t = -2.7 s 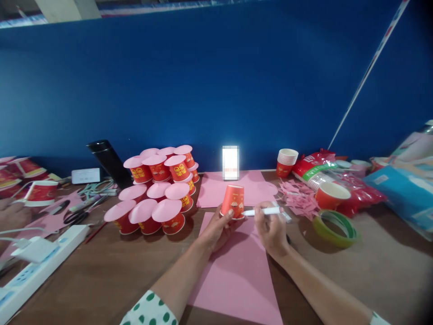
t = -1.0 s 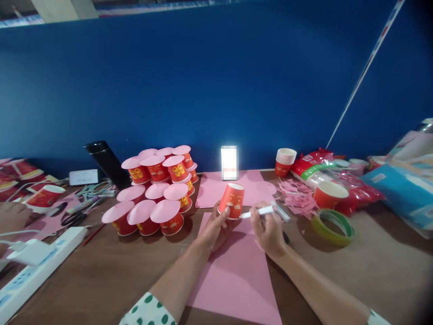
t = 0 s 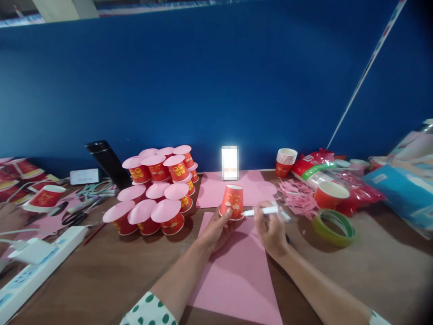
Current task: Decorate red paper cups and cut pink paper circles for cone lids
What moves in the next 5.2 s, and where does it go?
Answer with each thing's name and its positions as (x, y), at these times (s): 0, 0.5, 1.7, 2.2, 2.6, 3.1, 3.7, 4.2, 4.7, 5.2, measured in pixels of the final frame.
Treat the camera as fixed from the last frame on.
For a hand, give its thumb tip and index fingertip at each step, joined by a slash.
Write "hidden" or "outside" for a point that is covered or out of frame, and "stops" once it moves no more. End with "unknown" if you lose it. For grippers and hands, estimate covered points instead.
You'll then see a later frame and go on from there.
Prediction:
red paper cup with gold print: (233, 201) (230, 200) (231, 199) (221, 192) (209, 189) (206, 196) (196, 216) (200, 219) (204, 220) (204, 221)
white marker pen: (260, 211) (257, 211) (268, 204) (247, 209) (248, 208) (241, 273) (247, 248) (251, 244) stops
pink paper sheet: (233, 270) (233, 270) (233, 270) (233, 270) (233, 270) (216, 277) (226, 251) (228, 256) stops
left hand: (231, 208)/(233, 202) (232, 209)/(234, 205) (223, 204)/(237, 207) (213, 197)/(229, 200) (200, 194)/(217, 198) (196, 203)/(215, 208) (186, 224)/(202, 222) (186, 224)/(207, 225) (190, 230)/(206, 225) (190, 228)/(207, 226)
right hand: (257, 207)/(255, 212) (255, 207)/(253, 214) (264, 204)/(259, 198) (245, 216)/(237, 204) (245, 215)/(238, 206) (240, 283)/(233, 275) (246, 255)/(238, 247) (249, 250)/(242, 243) stops

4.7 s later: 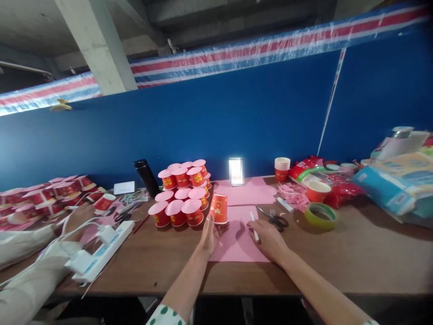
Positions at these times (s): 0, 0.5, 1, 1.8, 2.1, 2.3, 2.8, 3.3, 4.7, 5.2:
white marker pen: (254, 227) (254, 226) (254, 227) (258, 223) (252, 208) (252, 199) (248, 208) (240, 214) stops
left hand: (210, 213)/(221, 214) (211, 212)/(222, 214) (209, 212)/(222, 214) (211, 213)/(222, 215) (214, 215)/(221, 212) (213, 215)/(222, 213) (206, 210)/(222, 210) (209, 210)/(227, 212) (218, 213)/(222, 209) (224, 219)/(221, 209)
right hand: (251, 230)/(247, 228) (251, 230)/(247, 228) (251, 230)/(247, 229) (253, 227)/(248, 224) (246, 213)/(243, 206) (246, 201)/(245, 196) (244, 211)/(240, 204) (233, 225)/(231, 211) stops

